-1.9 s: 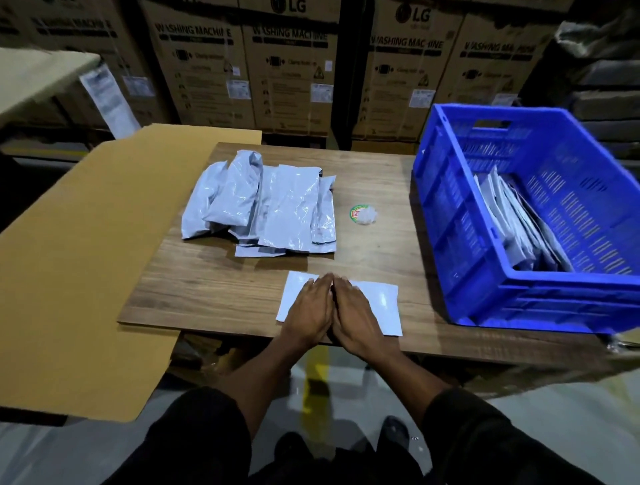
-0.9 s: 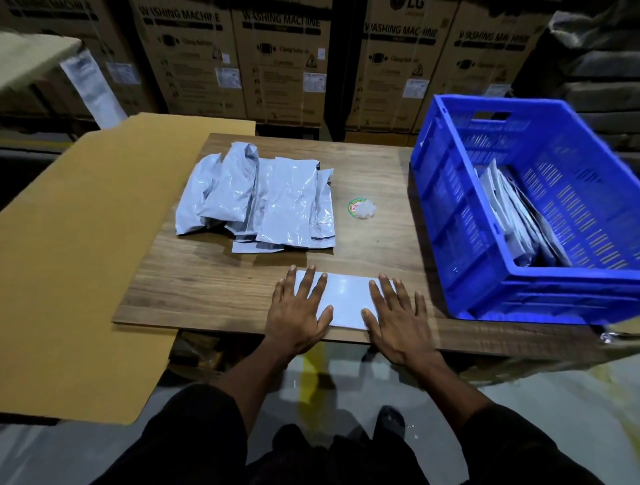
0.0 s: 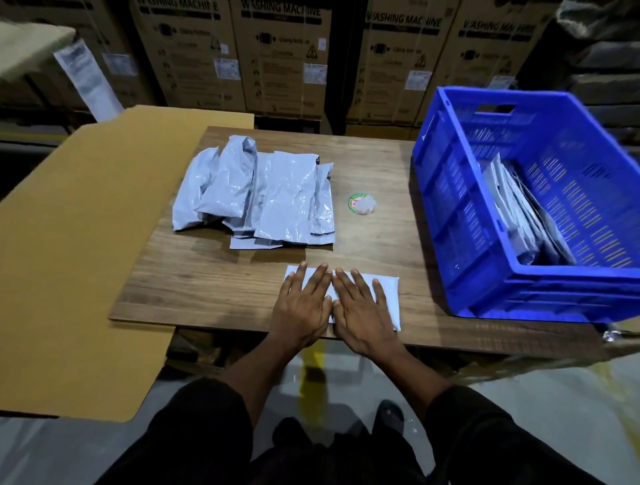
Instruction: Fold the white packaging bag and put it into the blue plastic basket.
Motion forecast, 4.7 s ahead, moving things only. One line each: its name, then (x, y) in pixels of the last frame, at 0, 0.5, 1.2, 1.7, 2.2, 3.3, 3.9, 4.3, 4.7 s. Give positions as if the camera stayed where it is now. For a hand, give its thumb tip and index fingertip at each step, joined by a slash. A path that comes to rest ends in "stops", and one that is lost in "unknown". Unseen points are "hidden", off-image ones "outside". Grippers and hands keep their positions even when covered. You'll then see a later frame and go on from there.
white packaging bag: (340, 297) (340, 298) (342, 298) (340, 296) (341, 297) (339, 278) (339, 267) (455, 183) (611, 130)
left hand: (325, 294)/(326, 273) (332, 299)/(325, 276) (330, 303)/(324, 276) (325, 300)/(323, 276) (324, 301)/(318, 276) (328, 311)/(317, 284) (318, 273)/(338, 251) (379, 283)/(377, 260) (402, 280)/(391, 261)
right hand: (339, 302)/(337, 277) (342, 299)/(349, 274) (362, 304)/(379, 279) (339, 305)/(342, 280) (354, 328)/(360, 295) (355, 309)/(358, 296) (354, 300)/(352, 296) (465, 199)/(445, 179) (617, 142)/(594, 125)

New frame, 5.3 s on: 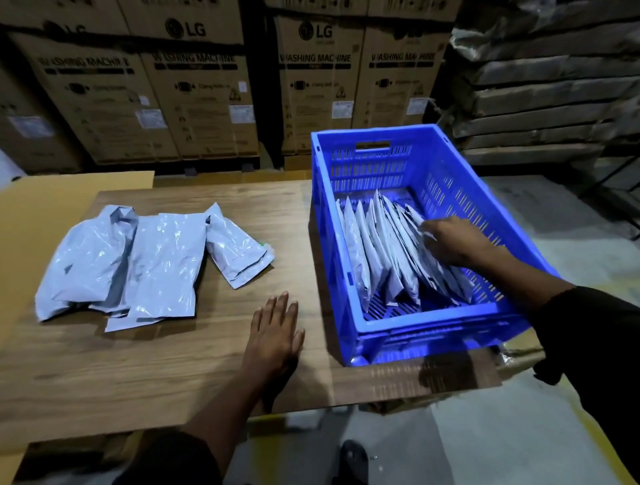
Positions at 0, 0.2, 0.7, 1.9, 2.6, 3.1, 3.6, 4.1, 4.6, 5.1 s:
white packaging bag: (236, 248) (236, 248) (240, 244) (279, 322) (270, 340) stops
left hand: (299, 333)/(292, 310) (296, 335)/(292, 314) (221, 349)/(224, 324) (209, 374)/(206, 342) (213, 359)/(207, 333) (217, 364)/(210, 334) (218, 368)/(213, 342) (202, 352)/(212, 331) (219, 364)/(215, 338) (208, 367)/(211, 346)
right hand: (426, 238)/(427, 238) (391, 210)/(395, 210) (232, 267)/(236, 256) (244, 361)/(235, 333) (221, 361)/(233, 330) (230, 360)/(237, 329) (226, 364)/(234, 329) (215, 389)/(218, 352) (235, 364)/(256, 332) (253, 354)/(275, 322)

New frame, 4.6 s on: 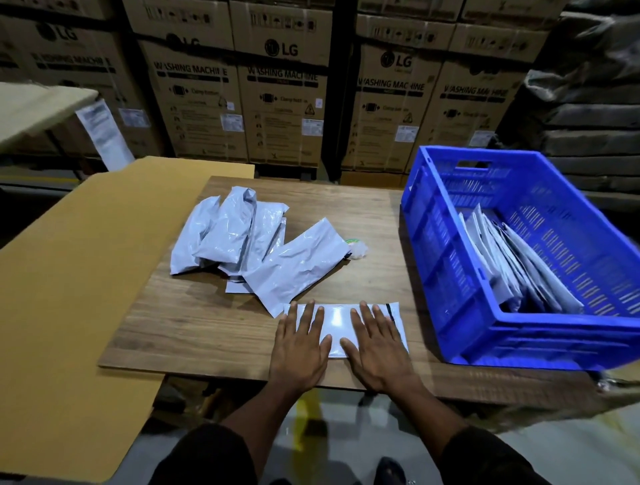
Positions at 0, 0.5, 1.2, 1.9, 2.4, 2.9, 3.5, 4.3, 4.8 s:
white packaging bag: (345, 330) (344, 331) (345, 331) (345, 330) (343, 330) (338, 327) (330, 315) (331, 336) (332, 336)
left hand: (325, 337)/(317, 314) (316, 338)/(313, 321) (326, 337)/(317, 316) (325, 335)/(321, 320) (325, 337)/(319, 313) (322, 344)/(309, 314) (307, 312)/(305, 280) (321, 318)/(321, 311) (317, 333)/(317, 313)
right hand: (345, 339)/(354, 316) (361, 333)/(376, 310) (342, 337)/(342, 313) (339, 338)/(340, 315) (349, 344)/(359, 308) (356, 350)/(358, 347) (352, 339)/(347, 334) (335, 352)/(332, 315) (327, 343)/(325, 320)

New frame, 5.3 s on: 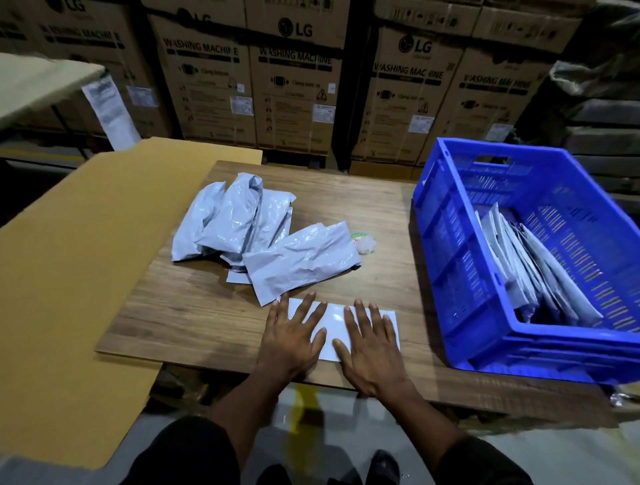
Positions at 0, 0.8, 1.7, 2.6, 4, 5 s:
white packaging bag: (336, 331) (335, 329) (348, 318) (519, 202) (573, 267) (573, 267)
white packaging bag: (302, 261) (302, 261) (302, 261) (302, 261) (308, 256) (330, 319)
left hand: (321, 328)/(319, 304) (314, 328)/(311, 304) (292, 321)/(313, 307) (370, 329)/(360, 312) (311, 303)/(295, 257) (317, 320)/(318, 299)
right hand: (338, 344)/(350, 319) (334, 347)/(338, 318) (346, 367)/(328, 356) (532, 217)/(516, 202) (360, 260)/(351, 248) (333, 320)/(333, 300)

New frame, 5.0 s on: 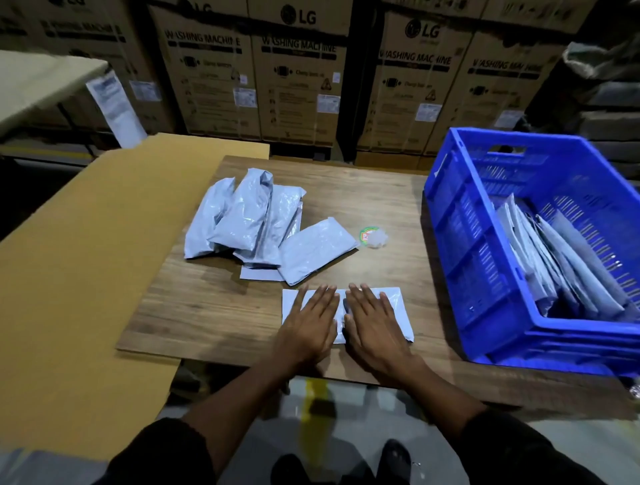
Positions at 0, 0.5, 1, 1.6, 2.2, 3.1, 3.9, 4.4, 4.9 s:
white packaging bag: (345, 315) (345, 317) (346, 318) (342, 317) (346, 318) (345, 319) (355, 317) (339, 304) (351, 327)
left hand: (332, 317)/(332, 296) (336, 313)/(330, 297) (340, 318)/(329, 295) (312, 309)/(307, 294) (335, 315)/(330, 294) (317, 322)/(311, 298) (327, 327)/(307, 296) (303, 321)/(315, 294) (345, 330)/(338, 302)
right hand: (348, 316)/(347, 295) (350, 319)/(348, 298) (349, 321)/(349, 300) (366, 315)/(376, 288) (352, 323)/(354, 298) (337, 331)/(334, 306) (369, 340)/(371, 340) (371, 341)/(363, 335) (398, 311)/(379, 320)

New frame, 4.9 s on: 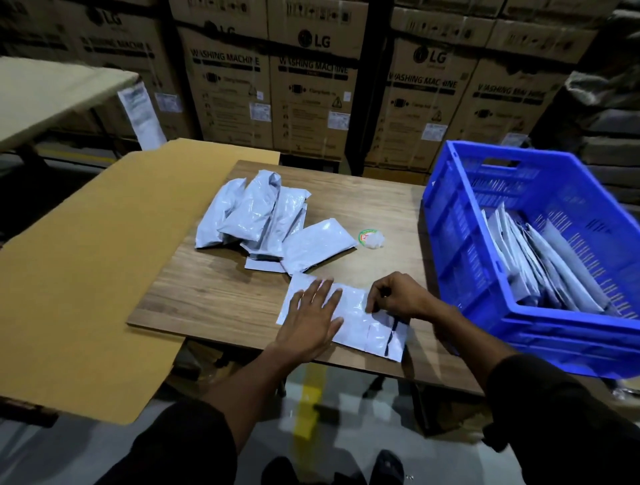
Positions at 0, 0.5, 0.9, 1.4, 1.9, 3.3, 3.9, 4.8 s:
white packaging bag: (345, 317) (341, 318) (341, 316) (344, 318) (340, 317) (342, 303) (343, 299) (540, 191)
left hand: (339, 317)/(335, 293) (334, 304)/(333, 291) (326, 309)/(326, 300) (323, 318)/(310, 288) (325, 308)/(323, 297) (330, 332)/(320, 306) (308, 305)/(329, 289) (387, 318)/(375, 302)
right hand: (390, 302)/(371, 309) (333, 316)/(334, 293) (341, 327)/(348, 307) (366, 332)/(382, 302) (330, 325)/(329, 301) (352, 324)/(354, 317) (344, 332)/(343, 330) (557, 197)/(539, 188)

